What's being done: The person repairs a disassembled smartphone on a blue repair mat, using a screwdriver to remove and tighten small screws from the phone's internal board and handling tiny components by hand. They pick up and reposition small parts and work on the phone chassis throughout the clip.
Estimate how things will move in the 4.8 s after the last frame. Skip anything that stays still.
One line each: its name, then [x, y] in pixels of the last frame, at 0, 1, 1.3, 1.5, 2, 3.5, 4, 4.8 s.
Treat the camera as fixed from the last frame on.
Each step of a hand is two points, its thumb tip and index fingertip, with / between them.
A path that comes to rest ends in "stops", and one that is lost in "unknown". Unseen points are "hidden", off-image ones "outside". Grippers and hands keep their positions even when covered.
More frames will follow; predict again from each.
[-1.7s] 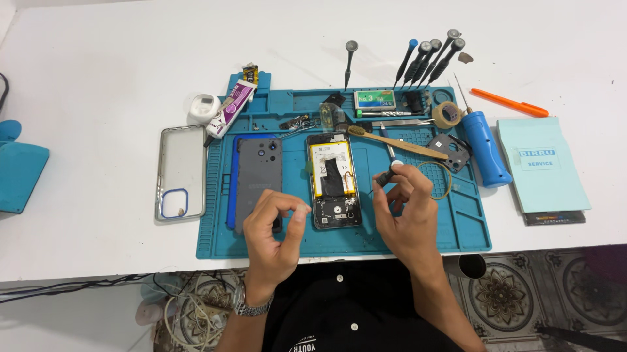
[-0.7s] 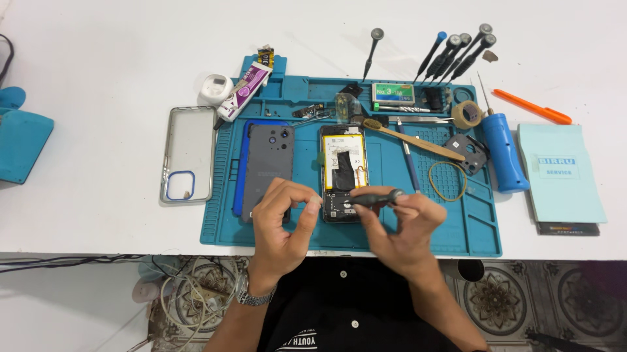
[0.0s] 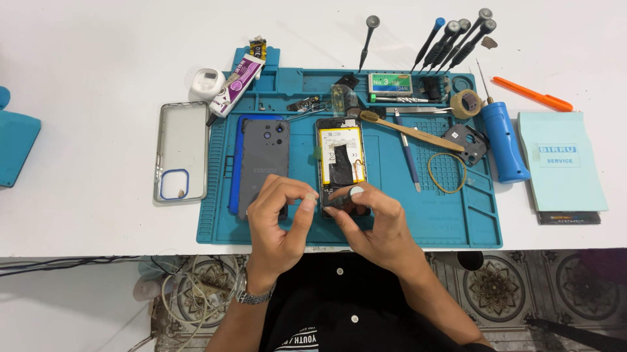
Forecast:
black precision screwdriver with silver cap: [343, 199] [332, 197] [326, 199] [322, 199] [330, 207] [325, 197] [333, 197] [335, 196]
right hand: [331, 211]/[360, 195] [314, 205]/[334, 192] [317, 213]/[331, 196] [317, 214]/[321, 191] [318, 216]/[333, 200] [320, 211]/[335, 191] [323, 210]/[343, 186] [323, 205]/[340, 183]

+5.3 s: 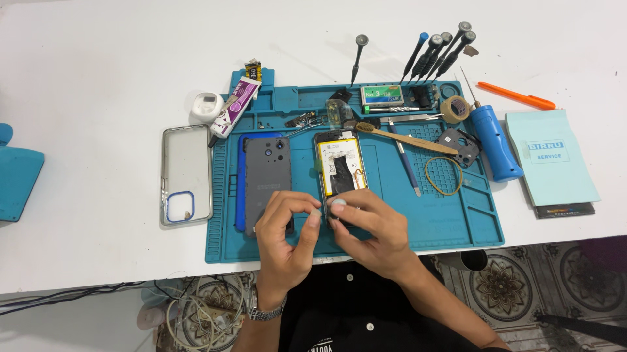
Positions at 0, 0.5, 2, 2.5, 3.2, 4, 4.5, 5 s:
black precision screwdriver with silver cap: [336, 209] [337, 209] [340, 206] [347, 210] [349, 208] [335, 211] [345, 206] [341, 206]
left hand: [317, 212]/[313, 213] [318, 212]/[314, 213] [316, 211]/[314, 212] [316, 220]/[317, 204] [309, 213]/[313, 217] [308, 220]/[310, 226] [307, 221]/[327, 199] [307, 219]/[328, 203]
right hand: [332, 220]/[339, 203] [327, 224]/[344, 201] [325, 215]/[347, 196] [342, 213]/[351, 209] [350, 212]/[356, 209] [333, 219]/[339, 215] [344, 214]/[346, 207] [339, 216]/[341, 207]

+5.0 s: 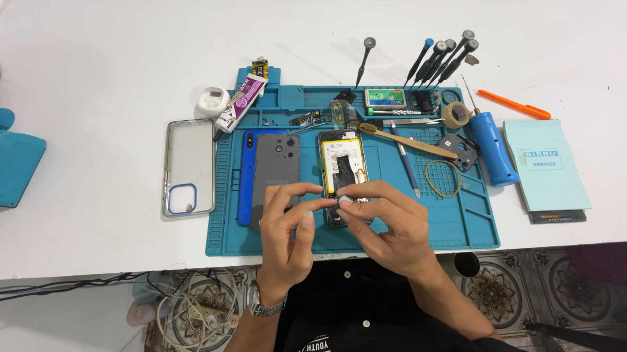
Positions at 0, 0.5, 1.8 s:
left hand: [310, 214]/[331, 200] [311, 213]/[328, 200] [301, 211]/[306, 226]
right hand: [341, 213]/[344, 204] [337, 211]/[340, 205] [332, 220]/[334, 214]

